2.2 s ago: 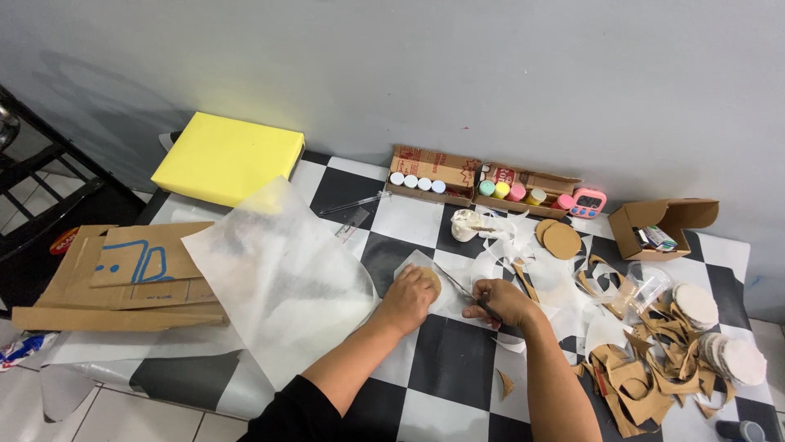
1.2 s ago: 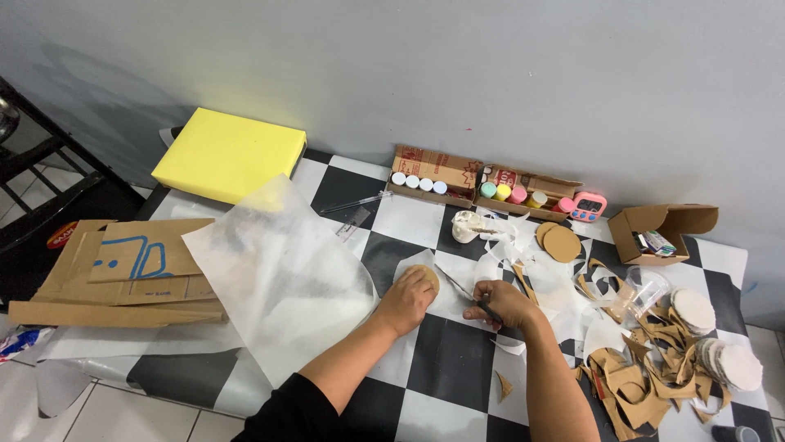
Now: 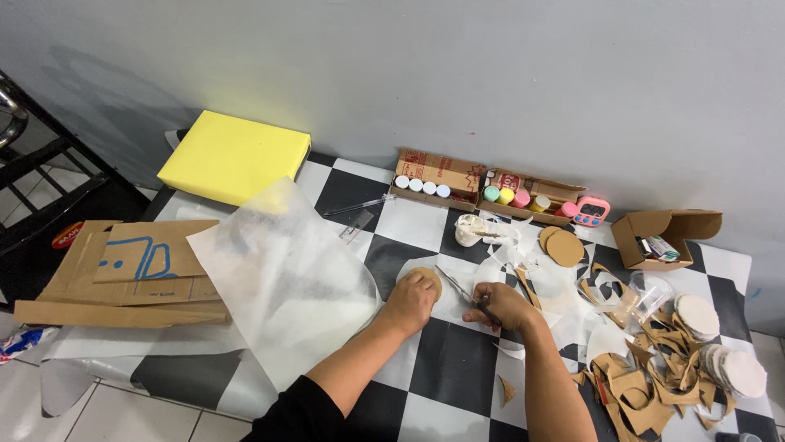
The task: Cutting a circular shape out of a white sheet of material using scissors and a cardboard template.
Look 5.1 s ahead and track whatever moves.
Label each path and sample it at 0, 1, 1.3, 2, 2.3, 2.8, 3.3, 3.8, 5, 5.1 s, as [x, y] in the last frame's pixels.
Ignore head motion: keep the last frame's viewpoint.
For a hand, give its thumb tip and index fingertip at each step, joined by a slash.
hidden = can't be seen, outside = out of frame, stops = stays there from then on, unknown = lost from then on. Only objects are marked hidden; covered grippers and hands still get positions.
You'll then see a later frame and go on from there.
right hand: [463, 322]/[476, 312] [459, 317]/[474, 306] [458, 315]/[473, 305] [453, 313]/[469, 305] stops

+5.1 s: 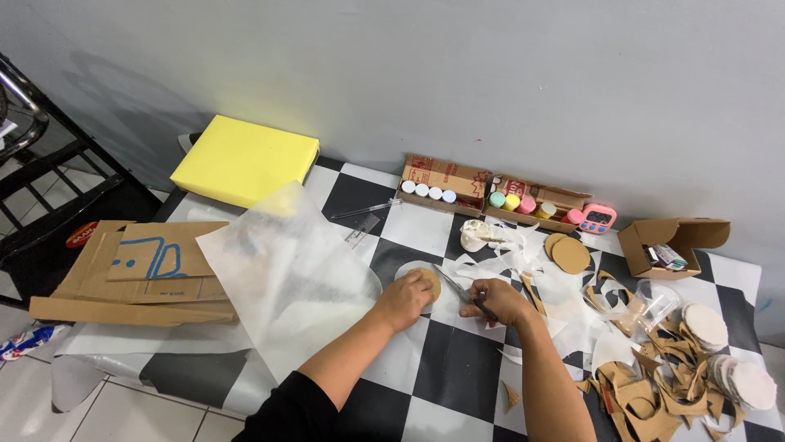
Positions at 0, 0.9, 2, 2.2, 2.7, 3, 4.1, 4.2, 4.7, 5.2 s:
metal scissors with dark handles: [469, 297] [471, 294] [522, 309] [509, 332] [516, 339] [537, 331] [490, 343] [484, 341] [476, 333] [478, 331]
large translucent white sheet: [290, 282] [290, 282] [276, 277] [285, 283] [296, 287] [273, 289] [256, 251] stops
white sheet offcut strips: [483, 266] [487, 266] [518, 275] [490, 296] [491, 299] [527, 262] [539, 255] stops
left hand: [433, 294]/[432, 301] [429, 297]/[427, 303] [371, 274]/[373, 275] [401, 289]/[406, 286] [419, 309]/[423, 297] [393, 289]/[394, 267] [304, 210]/[288, 192] [341, 229]/[336, 211] [416, 303]/[421, 297] [416, 304]/[422, 295]
right hand: [458, 316]/[474, 306] [464, 314]/[476, 303] [521, 334]/[523, 315] [510, 358]/[514, 341] [505, 349]/[507, 340] [531, 332]/[531, 324] [494, 362]/[492, 358] [485, 357]/[486, 354] [477, 348]/[479, 348] [482, 348]/[479, 345]

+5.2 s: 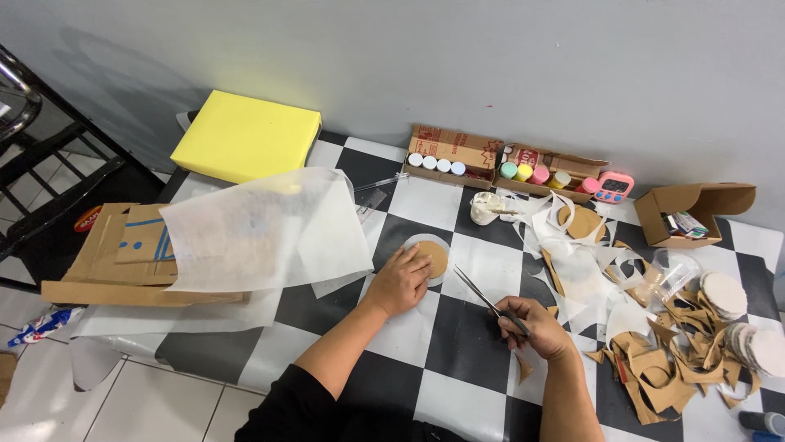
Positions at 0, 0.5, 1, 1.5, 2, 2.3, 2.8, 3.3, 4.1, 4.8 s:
metal scissors with dark handles: [491, 304] [482, 306] [483, 307] [484, 308] [499, 309] [493, 296] [487, 291] [485, 290] [486, 287] [491, 293]
left hand: [427, 279]/[433, 269] [435, 283]/[435, 270] [441, 298]/[433, 277] [426, 273]/[434, 270] [422, 267]/[433, 265] [428, 254]/[434, 254] stops
right hand: [495, 321]/[492, 318] [483, 321]/[484, 317] [482, 322]/[486, 319] [484, 321]/[485, 320] [502, 322]/[504, 327] [491, 309]/[495, 310] [487, 301]/[487, 302] [485, 306]/[486, 301] [485, 305]/[486, 297] [493, 308]/[494, 306]

